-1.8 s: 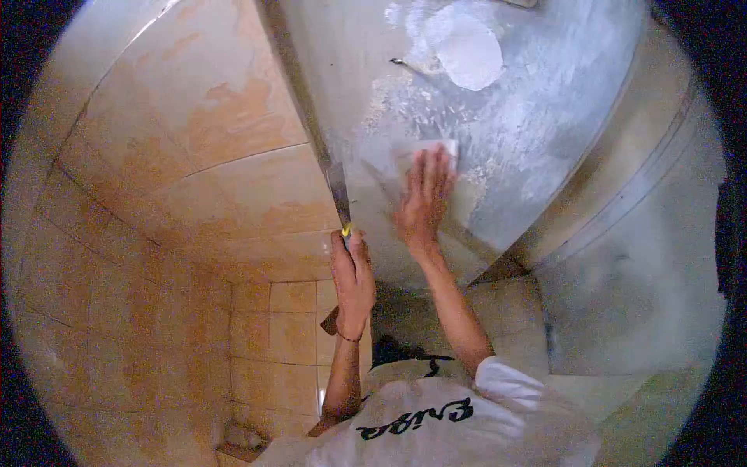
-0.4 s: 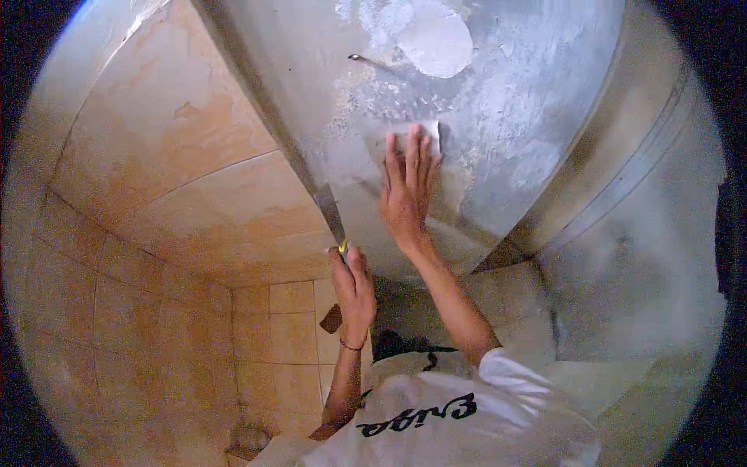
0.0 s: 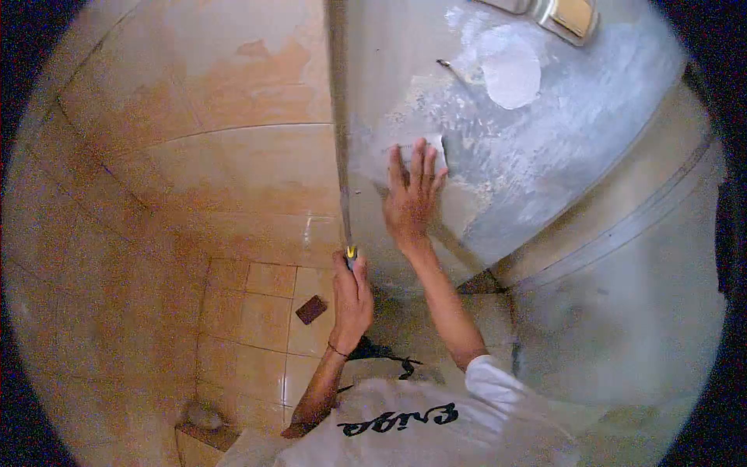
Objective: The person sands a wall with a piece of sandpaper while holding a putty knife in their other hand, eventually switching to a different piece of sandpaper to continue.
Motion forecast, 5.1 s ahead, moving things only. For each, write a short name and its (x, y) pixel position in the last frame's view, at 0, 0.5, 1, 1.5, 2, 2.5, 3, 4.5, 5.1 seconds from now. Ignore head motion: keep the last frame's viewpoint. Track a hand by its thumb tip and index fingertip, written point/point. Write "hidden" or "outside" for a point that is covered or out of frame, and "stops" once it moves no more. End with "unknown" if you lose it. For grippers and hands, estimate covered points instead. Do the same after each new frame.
putty knife with yellow-grey handle: (349, 238) (344, 239) (342, 236) (358, 240) (363, 239) (366, 241) (364, 241) (352, 230) (342, 229)
red sandpaper with white backing: (420, 154) (419, 153) (429, 136) (426, 135) (437, 141) (421, 152) (447, 131) (402, 153) (373, 153)
left hand: (358, 262)/(353, 261) (350, 261)/(349, 258) (351, 259)/(345, 255) (366, 263)/(357, 254) (370, 265)/(361, 257) (375, 269)/(362, 254) (372, 265)/(366, 262) (362, 255)/(359, 256) (345, 252)/(339, 252)
right hand: (400, 183)/(396, 147) (393, 180)/(397, 140) (381, 161)/(403, 122) (395, 163)/(403, 122) (415, 167)/(419, 129) (407, 181)/(407, 137) (419, 158)/(426, 116) (406, 177)/(397, 138) (399, 169)/(361, 147)

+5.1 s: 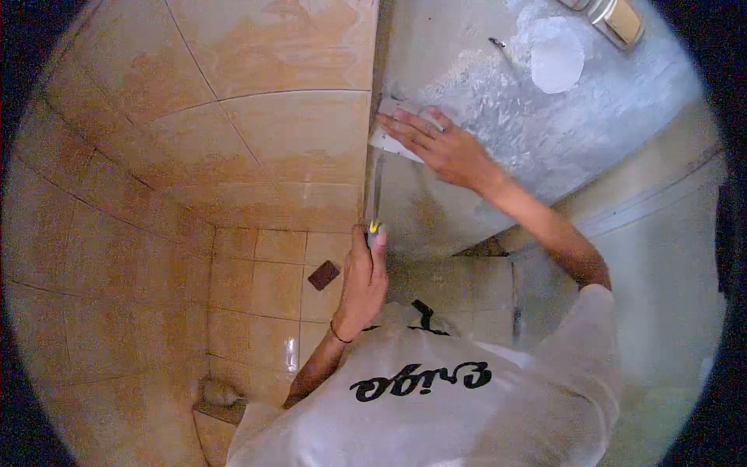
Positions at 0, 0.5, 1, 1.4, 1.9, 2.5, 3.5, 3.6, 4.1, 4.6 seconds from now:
red sandpaper with white backing: (402, 128) (404, 124) (409, 103) (409, 125) (409, 127) (413, 106) (414, 101) (409, 121) stops
right hand: (428, 146)/(390, 123) (438, 139)/(394, 110) (438, 129)/(397, 101) (434, 145)/(389, 121) (431, 145)/(393, 114) (445, 133)/(397, 103) (445, 133)/(398, 98) (442, 142)/(397, 104) (439, 139)/(400, 109) (440, 142)/(401, 102)

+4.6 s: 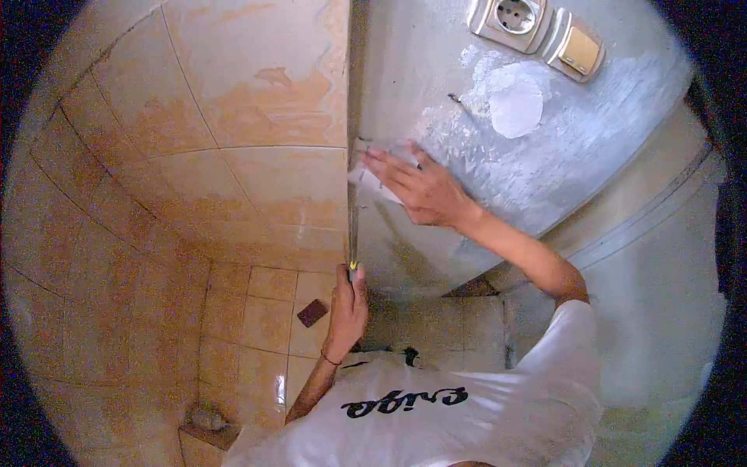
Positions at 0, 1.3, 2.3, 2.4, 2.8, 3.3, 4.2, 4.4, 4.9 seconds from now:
red sandpaper with white backing: (382, 170) (383, 166) (382, 185) (383, 196) (383, 188) (387, 194) (382, 192) (381, 186) (383, 176)
left hand: (359, 274)/(355, 274) (372, 274)/(363, 269) (365, 291)/(354, 287) (361, 285)/(355, 287) (360, 284)/(355, 286) (363, 287)/(357, 286) stops
right hand: (408, 191)/(373, 157) (408, 190)/(373, 155) (402, 202)/(371, 175) (404, 211)/(369, 188) (407, 207)/(374, 183) (411, 207)/(377, 187) (405, 212)/(369, 187) (401, 207)/(366, 176) (402, 197)/(369, 166)

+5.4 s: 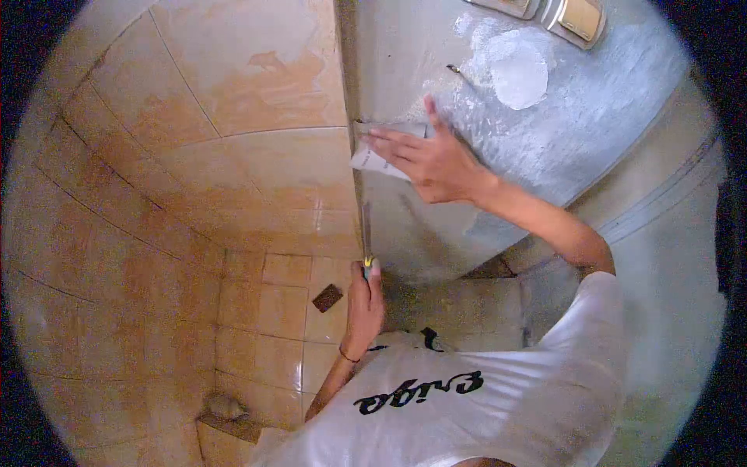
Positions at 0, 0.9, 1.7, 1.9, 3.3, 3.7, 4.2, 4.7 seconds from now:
putty knife with yellow-grey handle: (368, 246) (379, 247) (381, 243) (386, 244) (368, 237) (349, 228) stops
red sandpaper with white backing: (388, 149) (388, 170) (386, 136) (390, 153) (417, 152) (413, 161) (410, 151) (403, 156)
left hand: (379, 275)/(369, 274) (386, 268)/(380, 271) (387, 263)/(381, 266) (393, 266)/(384, 264) (374, 259)/(370, 262) (361, 249)/(363, 258) (353, 247)/(351, 253) (357, 253)/(354, 256)
right hand: (410, 171)/(372, 141) (409, 184)/(370, 160) (416, 157)/(373, 131) (416, 164)/(372, 142) (405, 190)/(415, 151) (394, 188)/(406, 155) (386, 179)/(400, 152) (420, 157)/(435, 159)

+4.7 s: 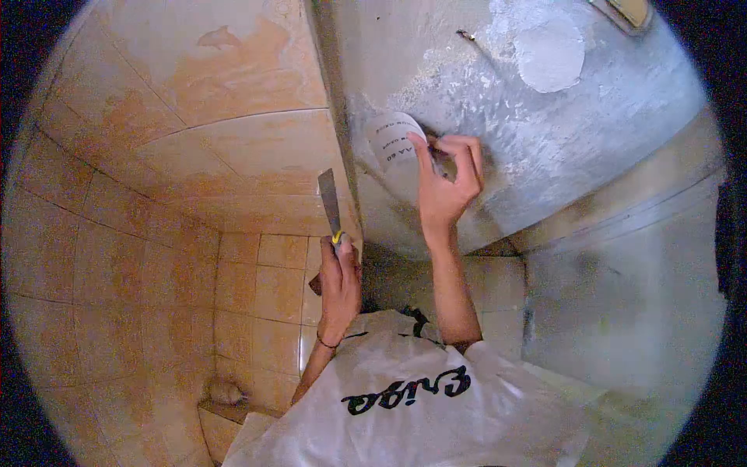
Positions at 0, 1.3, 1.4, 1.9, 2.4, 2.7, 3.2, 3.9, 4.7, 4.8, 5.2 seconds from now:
putty knife with yellow-grey handle: (334, 221) (339, 237) (342, 237) (340, 243) (346, 244) (348, 247) (350, 246) (336, 242) (368, 243) (366, 240) (344, 227)
red sandpaper with white backing: (399, 140) (412, 137) (406, 131) (393, 154) (402, 146) (398, 127) (390, 160) (445, 130) (453, 129) (464, 120) (478, 144)
left hand: (346, 247)/(344, 247) (348, 262)/(349, 263) (350, 264)/(352, 265) (350, 267)/(353, 272) (355, 270)/(355, 274) (358, 270)/(356, 275) (359, 270)/(356, 274) (349, 265)/(353, 269) (378, 271)/(372, 272) (376, 268)/(375, 272) (359, 257)/(359, 256)
right hand: (421, 141)/(438, 145) (397, 163)/(407, 145) (403, 157)/(406, 139) (406, 178)/(402, 165) (414, 177)/(412, 171) (416, 162)/(416, 153) (407, 181)/(399, 169) (442, 146)/(445, 134) (410, 155)/(430, 144) (419, 137)/(440, 134) (443, 137)/(440, 159)

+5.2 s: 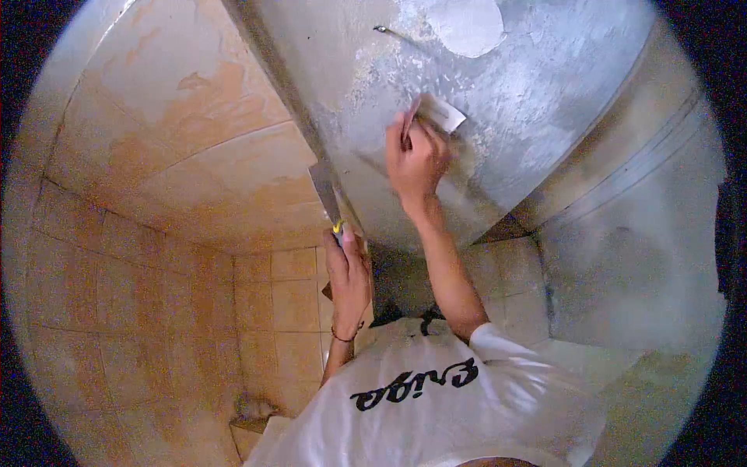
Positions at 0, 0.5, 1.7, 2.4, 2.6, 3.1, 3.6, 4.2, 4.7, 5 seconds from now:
putty knife with yellow-grey handle: (333, 211) (321, 205) (344, 193) (357, 186) (357, 184) (385, 191) (372, 188) (347, 192) (330, 192) (339, 185)
red sandpaper with white backing: (430, 117) (375, 105) (437, 122) (417, 115) (474, 123) (473, 123) (449, 128) (408, 127) (408, 121) (422, 119)
left hand: (348, 234)/(351, 237) (338, 226)/(345, 231) (360, 215)/(367, 223) (374, 211)/(378, 219) (375, 208)/(381, 216) (400, 217)/(401, 223) (390, 215)/(392, 222) (362, 215)/(366, 221) (347, 212)/(354, 220) (356, 207)/(360, 214)
right hand: (397, 118)/(400, 137) (340, 115)/(348, 133) (419, 119)/(412, 141) (396, 122)/(399, 128) (452, 116)/(445, 130) (468, 116)/(453, 144) (445, 120)/(436, 147) (392, 125)/(395, 145) (389, 118)/(387, 139) (416, 108)/(405, 130)

